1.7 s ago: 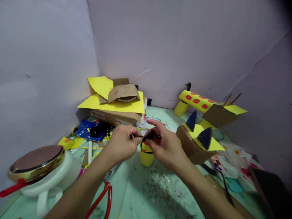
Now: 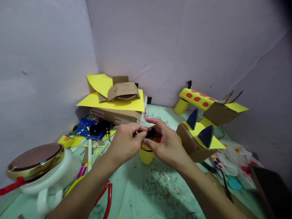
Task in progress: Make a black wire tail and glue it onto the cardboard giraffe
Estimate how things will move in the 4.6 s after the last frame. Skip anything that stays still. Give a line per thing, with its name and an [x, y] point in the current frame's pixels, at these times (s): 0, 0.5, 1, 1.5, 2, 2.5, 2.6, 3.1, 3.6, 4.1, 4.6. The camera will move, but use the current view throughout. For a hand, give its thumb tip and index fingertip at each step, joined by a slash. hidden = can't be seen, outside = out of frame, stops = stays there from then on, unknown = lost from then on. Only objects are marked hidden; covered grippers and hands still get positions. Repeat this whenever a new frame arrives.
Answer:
black wire tail tuft: [150, 133] [152, 132] [150, 132] [137, 129] [138, 131] [138, 131] [137, 130] [139, 130] [136, 132] [139, 138] [135, 133]
left hand: [144, 132]/[149, 135] [141, 136]/[144, 135] [144, 138]/[147, 139] [145, 136]/[143, 137] [144, 136]/[143, 139] [144, 136]/[144, 138] [142, 137]/[143, 136] [127, 130]/[131, 118] [146, 138]/[144, 137] [137, 140]/[136, 139] [146, 135]/[141, 127]
right hand: [145, 138]/[144, 121] [147, 133]/[147, 122] [146, 132]/[146, 121] [150, 135]/[147, 133] [149, 135]/[146, 136] [151, 135]/[145, 133] [155, 134]/[145, 132] [157, 132]/[147, 130] [149, 138]/[143, 139] [149, 137]/[145, 137] [149, 137]/[145, 137]

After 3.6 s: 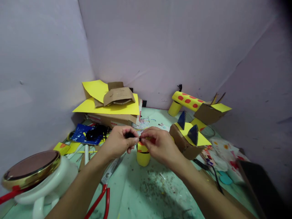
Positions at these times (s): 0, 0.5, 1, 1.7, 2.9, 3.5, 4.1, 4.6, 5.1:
black wire tail tuft: [131, 135] [135, 140] [131, 136] [131, 138] [134, 139] [134, 139] [131, 137] [128, 140] [131, 140]
yellow spotted cardboard giraffe: [178, 138] [178, 138] [178, 138] [178, 138] [178, 138] [179, 138] [176, 136] [166, 142] [165, 142]
floral hot glue gun: [208, 158] [208, 158] [208, 158] [208, 158] [208, 158] [208, 158] [208, 158] [208, 158] [207, 145]
left hand: [141, 140]/[139, 139] [133, 142]/[132, 141] [141, 137]/[136, 130] [135, 141]/[137, 134] [138, 139]/[139, 142] [136, 138]/[139, 141] [132, 146]/[129, 130] [124, 151]/[127, 131] [142, 152]/[143, 134]
right hand: [144, 140]/[138, 141] [144, 139]/[140, 140] [144, 139]/[140, 139] [144, 139]/[140, 139] [146, 140]/[141, 140] [152, 141]/[144, 143] [157, 148]/[146, 145] [259, 146]/[263, 139] [204, 150]/[208, 154]

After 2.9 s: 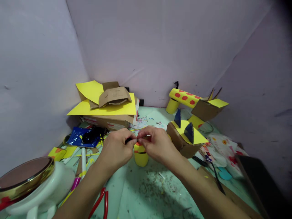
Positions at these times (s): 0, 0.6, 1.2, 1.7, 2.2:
black wire tail tuft: [131, 140] [131, 139] [128, 138] [125, 141] [127, 141]
yellow spotted cardboard giraffe: [175, 137] [176, 137] [173, 135] [163, 142] [163, 141]
floral hot glue gun: [205, 153] [205, 153] [205, 153] [205, 153] [203, 142]
left hand: [134, 140]/[136, 143] [133, 139]/[136, 142] [128, 148]/[126, 131] [121, 153]/[124, 132] [139, 153]/[140, 134]
right hand: [143, 140]/[137, 141] [149, 142]/[140, 144] [154, 148]/[142, 146] [256, 141]/[260, 134] [202, 147]/[206, 151]

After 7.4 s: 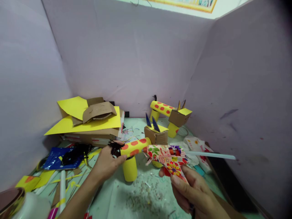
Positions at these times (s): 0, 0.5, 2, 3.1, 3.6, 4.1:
black wire tail tuft: [116, 148] [116, 147] [117, 140] stops
floral hot glue gun: [169, 158] [167, 169] [161, 166] [200, 154] [183, 142] [178, 143]
left hand: [127, 154]/[124, 145] [124, 153]/[125, 142] [113, 146]/[106, 131] unknown
right hand: [172, 173]/[163, 175] [170, 186]/[170, 200] [165, 180]/[160, 187] [197, 165]/[200, 174] [180, 143]/[179, 143] [176, 146]/[179, 141]

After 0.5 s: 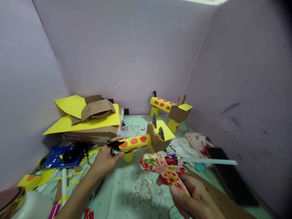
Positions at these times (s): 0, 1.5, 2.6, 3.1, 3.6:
black wire tail tuft: [115, 145] [116, 138] stops
floral hot glue gun: [166, 166] [160, 163] [200, 150] [183, 138] [178, 139]
left hand: [123, 151]/[124, 140] [111, 144]/[104, 130] unknown
right hand: [169, 183]/[169, 197] [164, 177]/[159, 183] [197, 161]/[200, 170] [180, 139]/[179, 139] [176, 142]/[179, 137]

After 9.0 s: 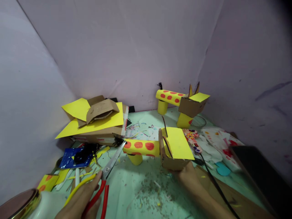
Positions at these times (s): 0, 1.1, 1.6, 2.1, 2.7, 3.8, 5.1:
black wire tail tuft: [118, 141] [118, 141] [118, 141] [118, 141] [118, 141] [118, 141] [126, 138]
yellow spotted cardboard giraffe: [156, 148] [156, 148] [155, 149] [155, 150] [162, 147] [163, 146] [162, 143]
scissors with red and yellow handles: hidden hidden hidden [107, 174] [110, 175] [112, 174] [114, 175]

